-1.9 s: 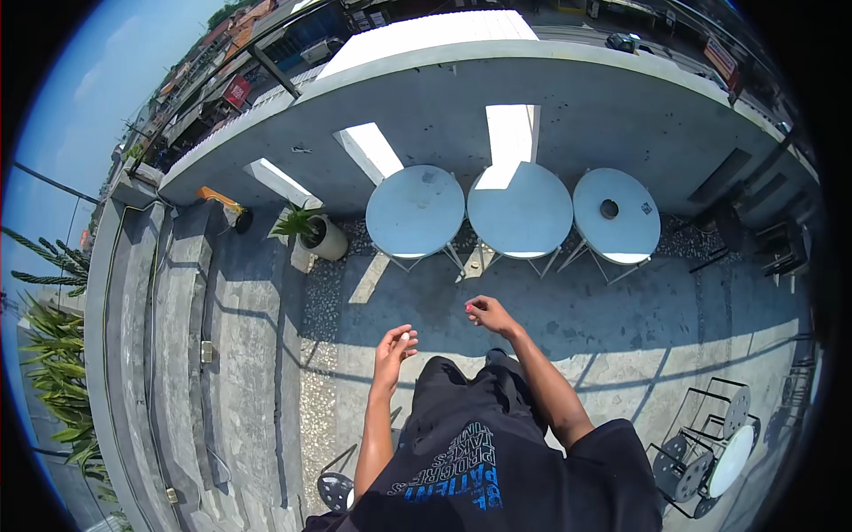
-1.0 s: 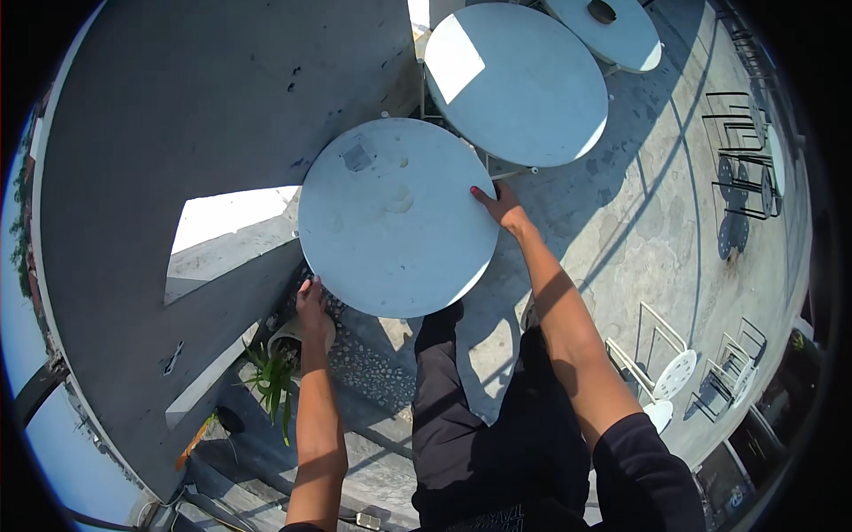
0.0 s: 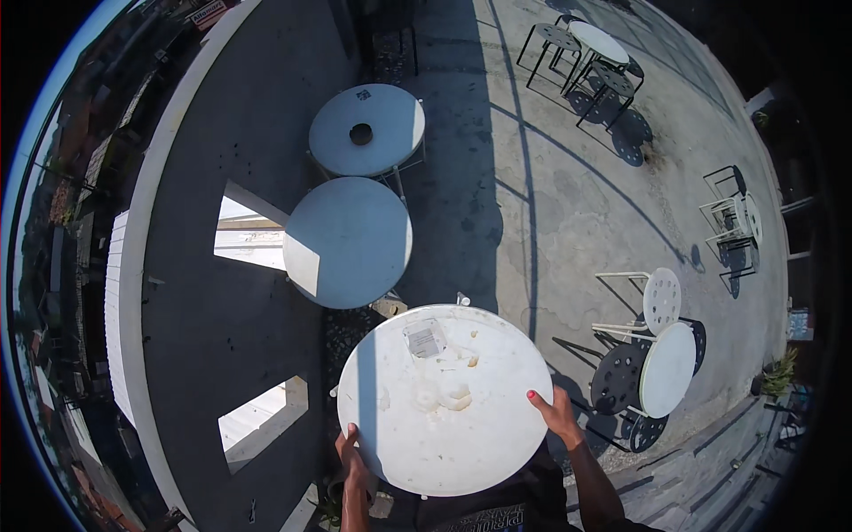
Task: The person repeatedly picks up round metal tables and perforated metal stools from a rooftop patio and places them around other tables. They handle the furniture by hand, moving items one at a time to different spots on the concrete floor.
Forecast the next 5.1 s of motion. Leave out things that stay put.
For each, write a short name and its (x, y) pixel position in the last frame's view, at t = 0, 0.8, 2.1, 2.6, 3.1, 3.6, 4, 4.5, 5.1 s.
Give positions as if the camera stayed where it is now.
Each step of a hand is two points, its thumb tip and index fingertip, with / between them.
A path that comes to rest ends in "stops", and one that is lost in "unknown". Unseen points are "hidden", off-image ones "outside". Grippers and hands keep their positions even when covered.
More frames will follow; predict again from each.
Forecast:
round white metal table with label and stains: (445, 399) (632, 262) (705, 132) (711, 102) (704, 87) (708, 83) (717, 84) (718, 73) (702, 54)
left hand: (353, 424)/(358, 419) (528, 215)/(525, 194) (683, 72)/(673, 73) (691, 58)/(685, 60) (687, 51)/(680, 51) (690, 52)/(685, 53) (703, 54)/(699, 55) (709, 53)/(706, 55) (700, 47)/(698, 51)
right hand: (532, 392)/(533, 387) (711, 328)/(695, 322) (742, 197)/(730, 196) (744, 149)/(736, 152) (732, 122)/(725, 122) (733, 109)/(728, 112) (738, 111)/(733, 111) (737, 95)/(733, 98) (713, 56)/(708, 57)

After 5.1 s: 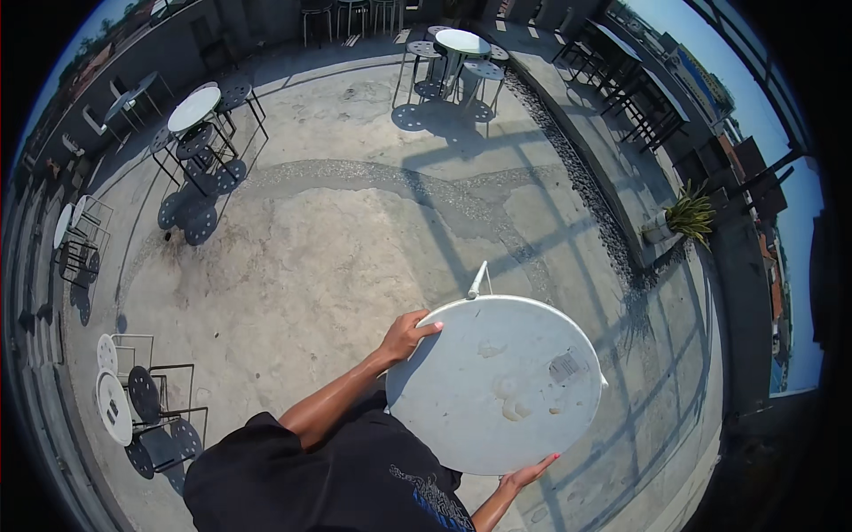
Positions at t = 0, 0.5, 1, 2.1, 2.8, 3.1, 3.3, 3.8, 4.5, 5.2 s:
round white metal table with label and stains: (494, 384) (494, 332) (471, 313) (422, 289) (428, 283) (426, 285) (420, 290) (423, 287) (438, 273) (430, 297)
left hand: (440, 323)/(433, 330) (435, 373)/(427, 379) (424, 373)/(408, 372) (376, 272)/(368, 277) (399, 298)/(386, 308) (405, 317)/(397, 318) (403, 321)/(392, 319) (405, 319)/(395, 317) (413, 309)/(405, 310) (410, 330)/(402, 328)
right hand: (558, 456)/(551, 439) (594, 346)/(576, 336) (575, 308)/(555, 302) (483, 253)/(475, 263) (483, 253)/(479, 262) (477, 267)/(475, 275) (475, 276)/(474, 282) (477, 273)/(473, 278) (483, 269)/(484, 273) (480, 281)/(482, 285)

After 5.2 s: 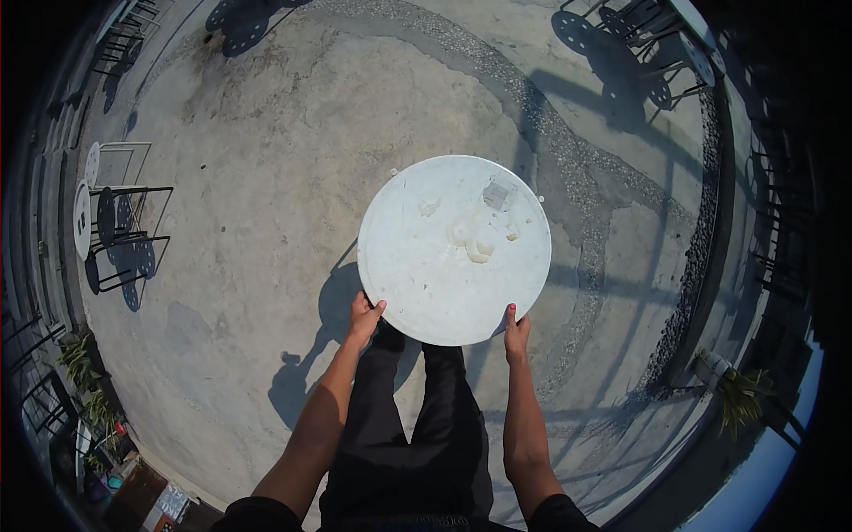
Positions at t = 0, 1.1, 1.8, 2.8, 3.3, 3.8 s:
round white metal table with label and stains: (454, 250) (471, 242) stops
left hand: (385, 302)/(379, 291) (318, 301)/(316, 294) (332, 34)/(335, 40) unknown
right hand: (511, 304)/(511, 302) (486, 341)/(514, 348) (457, 74)/(461, 76) unknown

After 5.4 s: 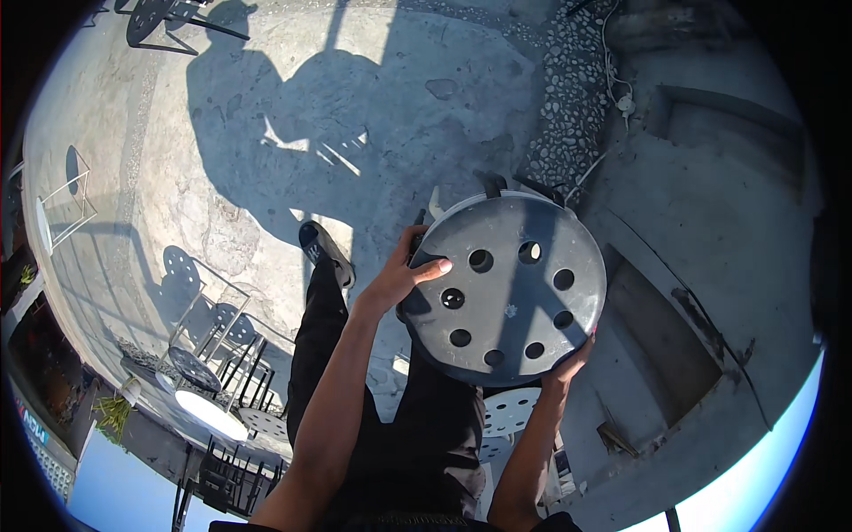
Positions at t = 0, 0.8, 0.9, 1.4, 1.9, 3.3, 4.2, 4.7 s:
black perforated stool: (505, 290) (516, 422) (512, 414) (345, 210) (329, 219) outside hidden hidden
white perforated stool with black legs: hidden (538, 348) (533, 334) hidden hidden (318, 209) stops
stack of black and white stools: (495, 266) (540, 320) (536, 306) (352, 193) (342, 205) (344, 190) stops
left hand: (453, 267)/(436, 232) (451, 430)/(433, 338) (439, 420)/(418, 327) (255, 207)/(274, 194) (265, 221)/(274, 207) (149, 474)/(158, 467) (78, 426)/(90, 428) (32, 357)/(39, 358)
right hand: (594, 332)/(580, 313) (595, 459)/(582, 430) (595, 451)/(581, 419) (455, 198)/(454, 188) (422, 206)/(427, 201) outside unknown

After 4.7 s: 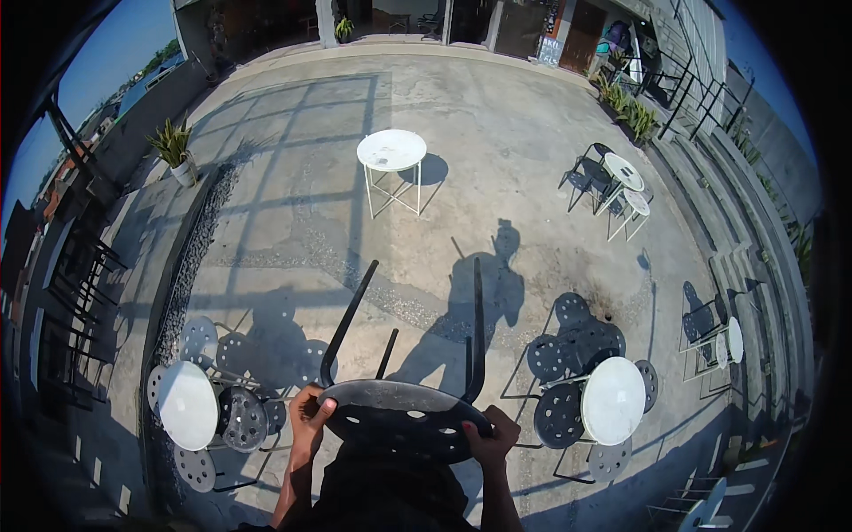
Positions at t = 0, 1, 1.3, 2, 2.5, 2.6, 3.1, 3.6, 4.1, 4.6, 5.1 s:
black perforated stool: (403, 419) (393, 186) (399, 170) (396, 194) stops
left hand: (335, 400)/(328, 404) (367, 208)/(356, 207) (373, 191)/(362, 196) (377, 203)/(369, 206) (371, 199)/(364, 199) (371, 200)/(364, 199) (392, 232)/(393, 236) (419, 228)/(420, 232) (462, 395)/(463, 400) (452, 503)/(450, 502) outside
right hand: (463, 419)/(480, 422) (452, 211)/(457, 224) (437, 190)/(439, 199) (423, 203)/(426, 212) (418, 193)/(420, 200) (417, 193)/(419, 199) (431, 249)/(430, 255) (427, 314)/(426, 321) (376, 438)/(379, 440) (376, 485)/(375, 483) outside

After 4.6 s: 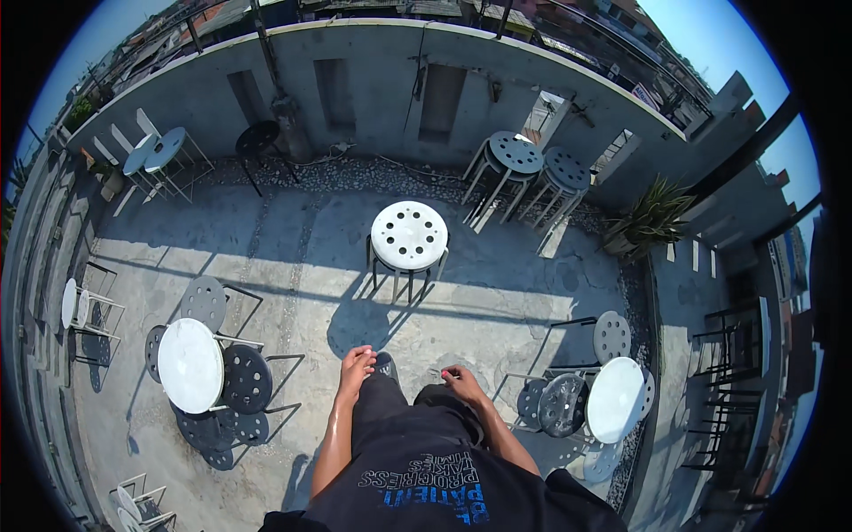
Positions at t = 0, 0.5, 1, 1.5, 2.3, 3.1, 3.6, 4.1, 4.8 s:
white perforated stool with black legs: (409, 234) (409, 234) (406, 236) (412, 229) (341, 382) outside outside outside outside
left hand: (368, 349)/(370, 347) (373, 278)/(370, 280) (389, 267)/(368, 267) (390, 252)/(385, 264) (344, 436)/(343, 441) outside outside outside outside
right hand: (442, 371)/(442, 369) (430, 271)/(436, 266) (426, 250)/(445, 226) (451, 208)/(454, 221) (310, 286)/(313, 285) outside/(223, 525) outside outside outside

